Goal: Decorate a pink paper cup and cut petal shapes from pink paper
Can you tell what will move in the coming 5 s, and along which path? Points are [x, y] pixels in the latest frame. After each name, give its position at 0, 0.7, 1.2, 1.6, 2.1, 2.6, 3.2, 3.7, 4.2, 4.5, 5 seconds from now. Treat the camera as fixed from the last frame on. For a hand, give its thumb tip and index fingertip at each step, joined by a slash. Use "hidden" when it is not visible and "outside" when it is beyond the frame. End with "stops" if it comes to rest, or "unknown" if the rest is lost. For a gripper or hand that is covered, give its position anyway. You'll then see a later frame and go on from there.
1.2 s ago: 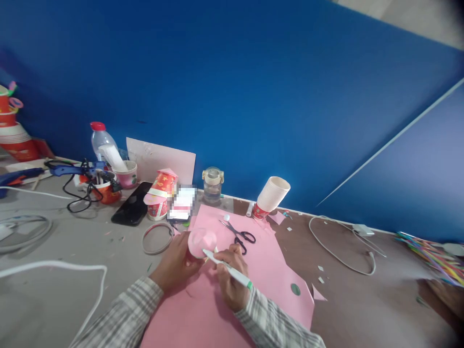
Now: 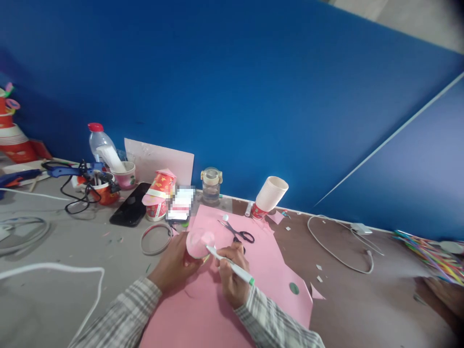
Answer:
white marker with green end: [231, 265] [231, 266] [230, 269] [228, 275] [224, 276] [224, 278] [224, 280] [222, 279] [225, 279] [226, 278] [229, 276]
right hand: [226, 259]/[216, 260] [226, 259]/[216, 260] [224, 262]/[215, 261] [219, 270]/[213, 268] [214, 271]/[208, 266] [214, 272]/[209, 268] [213, 273]/[209, 270] [211, 273]/[207, 268] [216, 272]/[210, 271] [217, 270]/[212, 269] [220, 269]/[214, 267]

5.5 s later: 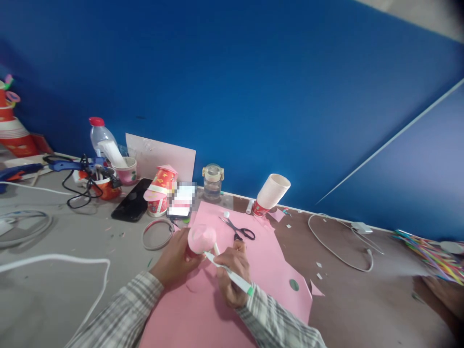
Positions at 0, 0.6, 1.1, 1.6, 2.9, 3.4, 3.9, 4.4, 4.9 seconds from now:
white marker with green end: [229, 273] [231, 271] [232, 269] [230, 274] [236, 245] [233, 243] [236, 243] [225, 243] [224, 245]
left hand: [200, 254]/[202, 238] [202, 254]/[202, 239] [203, 254]/[202, 237] [201, 254]/[202, 237] [204, 254]/[202, 235] [206, 258]/[198, 235] [200, 257]/[193, 221] [199, 246]/[202, 229] [197, 245]/[204, 232]
right hand: [220, 268]/[214, 266] [222, 264]/[216, 263] [224, 262]/[218, 261] [220, 267]/[215, 264] [227, 245]/[231, 230] [224, 244]/[230, 227] [228, 243]/[231, 228] [214, 247]/[218, 227] [213, 249]/[215, 230]

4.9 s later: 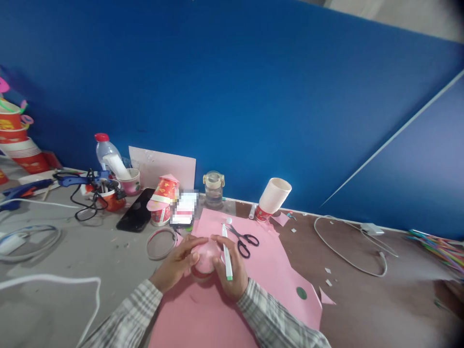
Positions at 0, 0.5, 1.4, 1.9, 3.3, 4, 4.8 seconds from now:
white marker with green end: [227, 253] [226, 256] [232, 258] hidden [255, 240] [223, 235] [221, 240]
white marker with yellow end: [221, 265] [221, 265] [221, 265] [221, 265] [221, 265] [221, 265] [219, 249]
left hand: [199, 254]/[207, 241] [197, 260]/[206, 239] [191, 242]/[198, 238] [186, 251]/[185, 227] [183, 266]/[191, 237] [198, 278]/[199, 244] [205, 271]/[199, 249]

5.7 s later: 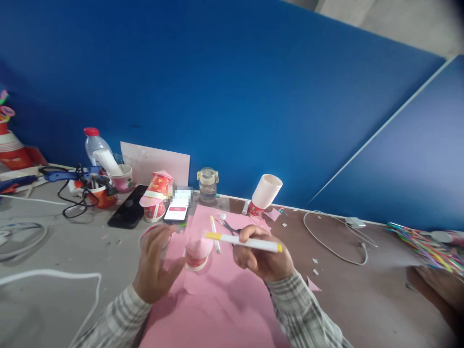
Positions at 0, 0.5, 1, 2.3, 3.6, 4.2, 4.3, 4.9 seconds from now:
white marker with yellow end: [244, 242] [230, 312] [207, 319] hidden [233, 245] stops
left hand: [183, 259]/[175, 229] [196, 289]/[205, 283] [190, 282]/[192, 291] [155, 254]/[169, 243] [206, 260]/[195, 237] stops
right hand: [255, 236]/[245, 241] [200, 315]/[190, 320] [194, 338]/[187, 328] unknown

